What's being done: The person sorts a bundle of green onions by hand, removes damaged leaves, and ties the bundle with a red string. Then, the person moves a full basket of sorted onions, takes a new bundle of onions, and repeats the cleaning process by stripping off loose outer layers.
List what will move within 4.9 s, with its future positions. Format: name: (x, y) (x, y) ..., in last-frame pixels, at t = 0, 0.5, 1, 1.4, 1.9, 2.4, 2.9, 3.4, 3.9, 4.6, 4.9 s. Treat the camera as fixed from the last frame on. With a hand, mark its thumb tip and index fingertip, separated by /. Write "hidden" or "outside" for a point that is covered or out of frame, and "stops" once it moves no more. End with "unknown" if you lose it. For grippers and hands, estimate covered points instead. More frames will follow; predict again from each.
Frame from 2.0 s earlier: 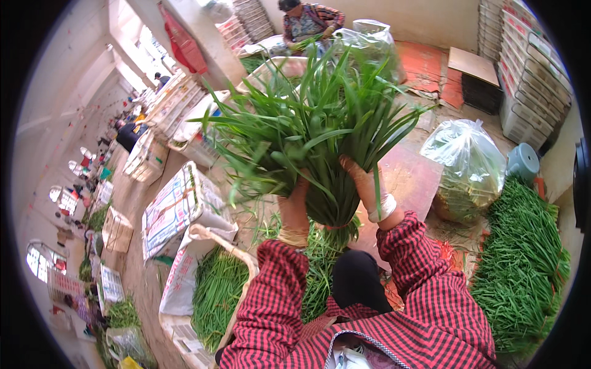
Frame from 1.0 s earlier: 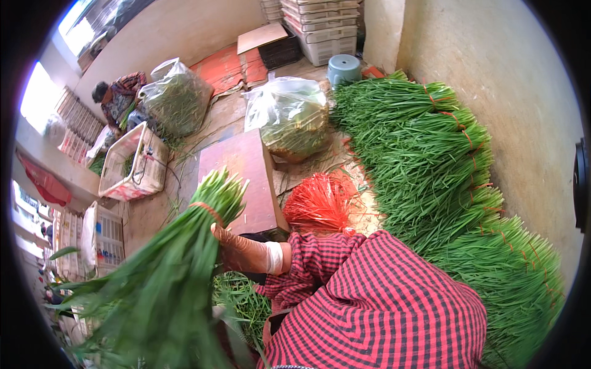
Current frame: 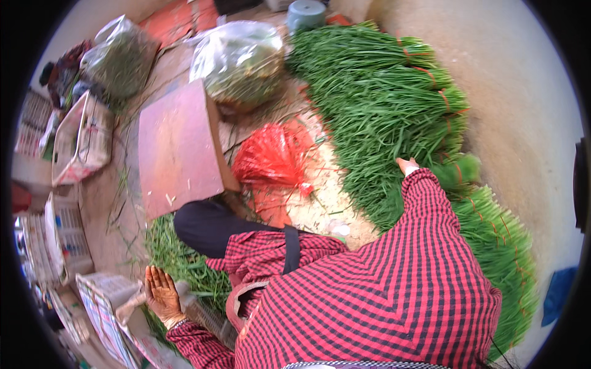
bunch of red plastic strings: (273, 159) (265, 154) (258, 155) (251, 156) (272, 158) (286, 158) (239, 190) stops
single red string: hidden hidden hidden hidden hidden (167, 155) (166, 174) stops
cream plastic basket of green onions with rice sack liner: (157, 323) (157, 323) (157, 323) (157, 323) (157, 323) (157, 323) (157, 323) (182, 348) (173, 345) (173, 342) (186, 354)
untied bunch of green onions: hidden hidden hidden hidden hidden hidden hidden hidden hidden (165, 341) (177, 357)
left hand: (145, 282)/(146, 267) (156, 310)/(156, 297) (181, 188)/(188, 177) (268, 192)/(267, 188) (239, 163)/(245, 168) (165, 189)/(152, 188) (177, 351)/(173, 351) outside (173, 305)/(158, 317) (166, 338)/(161, 344) (179, 354)/(173, 358)
right hand: (396, 160)/(409, 161) (288, 180)/(282, 177) (285, 176)/(284, 178) (284, 184)/(284, 187) (292, 194)/(290, 187) (298, 175)/(295, 159) (169, 180)/(162, 177) (165, 302)/(163, 301) (165, 303)/(161, 306) (167, 305)/(157, 308) (180, 347)/(153, 342)

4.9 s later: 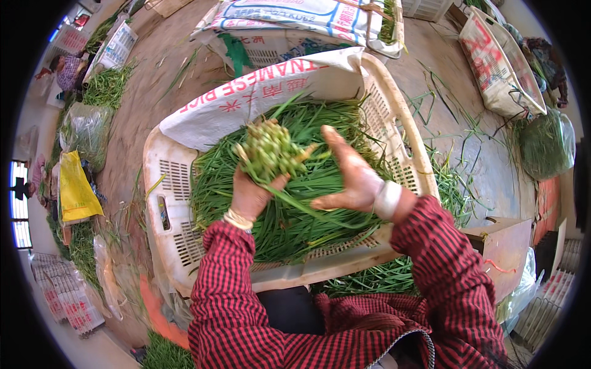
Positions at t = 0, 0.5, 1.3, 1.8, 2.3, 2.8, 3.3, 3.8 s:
untied bunch of green onions: (272, 161) (185, 303) (470, 315) (440, 318) (448, 326) (343, 368) (334, 362) (335, 357)
left hand: (286, 177)/(266, 145) (223, 287)/(201, 245) (452, 289)/(471, 294) (453, 306)/(458, 312) (405, 367)/(418, 347) outside outside outside
right hand: (316, 204)/(326, 132) (198, 353)/(149, 317) (458, 325)/(479, 278) (436, 333)/(455, 315) (471, 328)/(457, 304) (466, 251)/(458, 250) (437, 310)/(435, 278) (433, 311)/(422, 304)

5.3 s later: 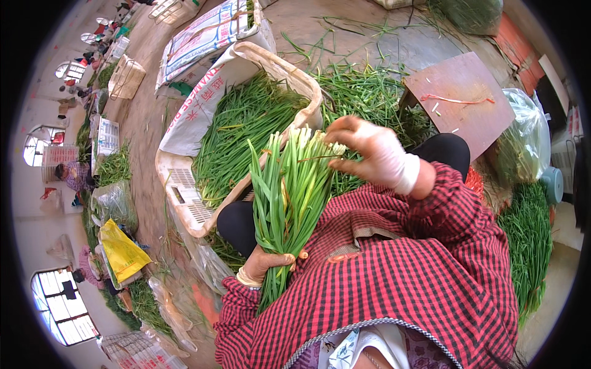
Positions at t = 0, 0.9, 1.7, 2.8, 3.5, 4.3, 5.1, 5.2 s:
untied bunch of green onions: (289, 208) (297, 218) (302, 226) (301, 210) (295, 206) (303, 211) (283, 205) (283, 206)
left hand: (291, 259)/(298, 237) (290, 268)/(295, 236) (296, 267)/(299, 238) (298, 262)/(296, 245) (295, 258)/(291, 243) (288, 253)/(281, 228) (266, 236)/(260, 202) (265, 237)/(260, 202)
right hand: (338, 160)/(333, 137) (397, 118)/(399, 112) (388, 147)/(378, 126) (336, 168)/(334, 148) (335, 164)/(344, 146) (338, 183)/(325, 172) (313, 192)/(326, 163) (313, 192)/(325, 166)

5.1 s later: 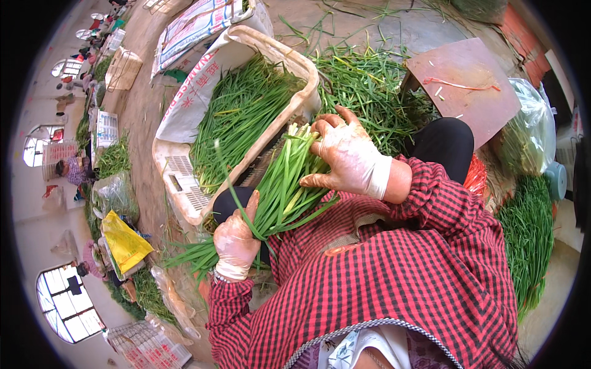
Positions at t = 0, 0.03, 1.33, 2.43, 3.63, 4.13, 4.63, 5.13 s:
untied bunch of green onions: (277, 194) (277, 195) (269, 195) (266, 210) (274, 214) (278, 215) (284, 218) (273, 203)
left hand: (261, 225)/(254, 191) (261, 226)/(254, 191) (254, 222)/(245, 189) (236, 231)/(246, 197) (232, 239)/(238, 211) (235, 236)/(232, 214) (241, 234)/(237, 220) (260, 239)/(252, 219)
right hand: (307, 180)/(321, 149) (308, 179)/(320, 152) (305, 198)/(304, 189) (306, 211)/(283, 204) (339, 170)/(339, 164) (341, 198)/(340, 189) (334, 156)/(333, 152) (347, 144)/(341, 146)

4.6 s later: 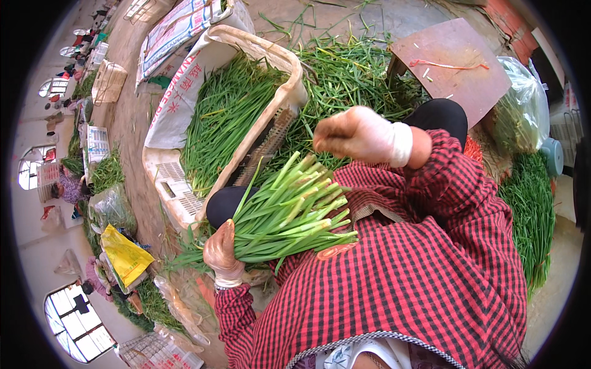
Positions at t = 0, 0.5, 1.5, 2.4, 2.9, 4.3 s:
untied bunch of green onions: (277, 214) (265, 200) (286, 196) (300, 200) (302, 199) (302, 101)
left hand: (235, 234)/(229, 220) (255, 238)/(244, 218) (277, 255)/(274, 235) (282, 258)/(282, 235) (281, 259)/(281, 239) (333, 145)/(292, 108)
right hand: (323, 145)/(321, 141) (335, 132)/(329, 134) (415, 33)/(411, 33) (349, 136)/(352, 134) (324, 141)/(309, 121) (288, 103)/(281, 88)

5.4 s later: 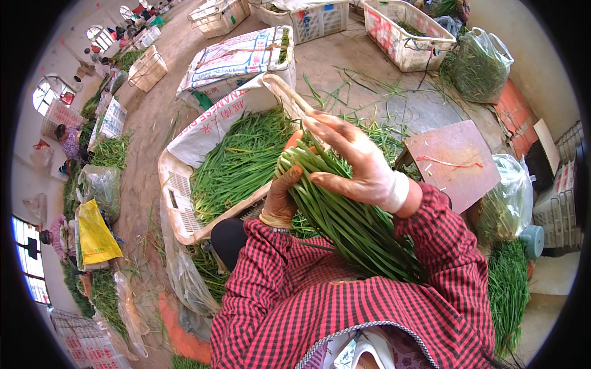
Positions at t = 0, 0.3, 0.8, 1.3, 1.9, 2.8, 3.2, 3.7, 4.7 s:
untied bunch of green onions: (346, 212) (347, 226) (296, 192) (252, 135) (300, 164) (316, 166) (317, 166) (314, 170) (315, 172)
left hand: (296, 168)/(300, 138) (296, 163)/(298, 136) (218, 131)/(221, 123) (144, 164)/(156, 154) (202, 168)/(215, 162) (206, 163)/(221, 156) (208, 162)/(223, 154) (205, 166)/(220, 159) (228, 158)/(239, 155)
right hand: (319, 179)/(311, 129) (292, 192)/(279, 144) (349, 213)/(335, 186) (393, 163)/(392, 155) (336, 182)/(332, 181) (317, 226)/(313, 206) (340, 198)/(340, 184) (341, 199)/(343, 186) (316, 194)/(321, 187)

